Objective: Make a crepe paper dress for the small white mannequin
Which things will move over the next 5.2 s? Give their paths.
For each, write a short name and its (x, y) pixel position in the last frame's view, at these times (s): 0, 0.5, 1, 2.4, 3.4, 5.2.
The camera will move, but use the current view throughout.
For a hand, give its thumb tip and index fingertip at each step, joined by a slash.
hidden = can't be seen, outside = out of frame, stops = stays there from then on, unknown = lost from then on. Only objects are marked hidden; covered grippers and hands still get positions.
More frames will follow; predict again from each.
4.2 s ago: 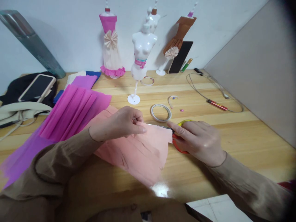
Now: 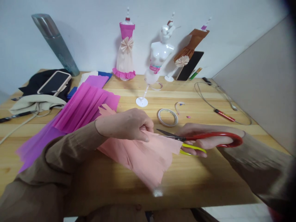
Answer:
peach crepe paper sheet: (141, 155) (141, 156) (141, 156) (140, 153) (141, 155) (133, 147)
left hand: (144, 136)/(141, 137) (146, 139)/(139, 135) (152, 140)/(140, 133) (141, 130)/(139, 136) (141, 133)/(138, 131) (127, 121)/(129, 125)

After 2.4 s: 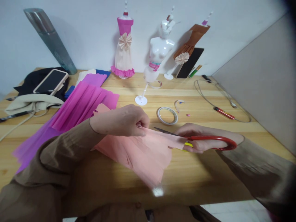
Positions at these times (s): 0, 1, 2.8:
peach crepe paper sheet: (140, 153) (140, 155) (132, 147)
left hand: (140, 129)/(139, 135) (141, 133)/(138, 131) (125, 120)/(128, 124)

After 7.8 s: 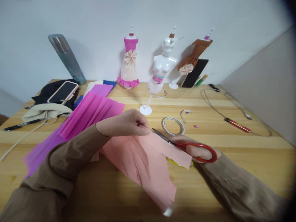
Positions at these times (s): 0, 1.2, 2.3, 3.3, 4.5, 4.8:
peach crepe paper sheet: (141, 160) (141, 161) (141, 162) (140, 161) (137, 160) (135, 158)
scissors with red and yellow handles: (182, 146) (179, 146) (177, 147) (176, 147) (172, 138) (174, 132)
left hand: (146, 133)/(143, 137) (145, 134)/(137, 135) (146, 136)/(137, 131) (143, 132)/(139, 137) (141, 129)/(133, 131) (140, 126)/(135, 126)
right hand: (187, 149)/(166, 144) (176, 150)/(166, 155) (176, 151)/(162, 148) (175, 152)/(165, 154) (169, 143)/(164, 145) (166, 138)/(174, 140)

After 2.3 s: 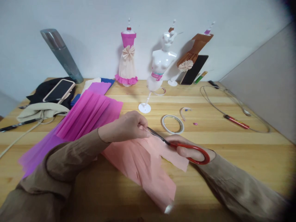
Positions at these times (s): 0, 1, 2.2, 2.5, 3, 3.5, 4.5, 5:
peach crepe paper sheet: (140, 162) (138, 161) (136, 160) (133, 158) (128, 152) (132, 153) stops
scissors with red and yellow handles: (177, 146) (175, 146) (171, 136) (173, 131) (177, 130) (176, 131) stops
left hand: (145, 134)/(135, 130) (142, 131)/(138, 136) (139, 128)/(131, 131) (138, 125)/(133, 125) (127, 118)/(126, 121) (134, 118)/(132, 121) (138, 120)/(134, 125) (140, 123)/(133, 128)
right hand: (175, 150)/(161, 147) (174, 151)/(164, 153) (168, 142)/(163, 144) (165, 136)/(174, 138) (173, 136)/(173, 139) (175, 139)/(166, 141) (184, 138)/(161, 141) (184, 140)/(168, 147)

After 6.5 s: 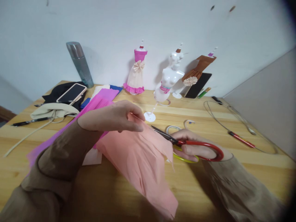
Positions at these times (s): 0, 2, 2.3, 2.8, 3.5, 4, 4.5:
peach crepe paper sheet: (139, 157) hidden (138, 148) (139, 149) (141, 150) stops
scissors with red and yellow handles: (182, 144) hidden (183, 137) (183, 138) (189, 142) stops

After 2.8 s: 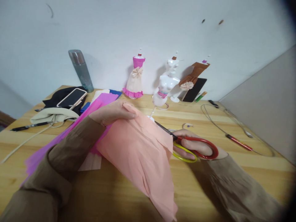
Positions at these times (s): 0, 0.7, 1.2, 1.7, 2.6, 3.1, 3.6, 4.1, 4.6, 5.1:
scissors with red and yellow handles: (181, 141) (186, 145) (186, 145) (185, 145) (184, 146) (182, 143) (181, 141) stops
left hand: (136, 119)/(132, 119) (136, 120)/(127, 114) (139, 120)/(134, 121) (138, 122)/(136, 121) (139, 119)/(135, 121) (130, 99)/(122, 112) (138, 117)/(140, 122) (134, 118)/(129, 121) (142, 120)/(144, 118) (143, 119)/(144, 117)
right hand: (179, 142)/(173, 150) (195, 146)/(175, 153) (193, 142)/(173, 146) unknown

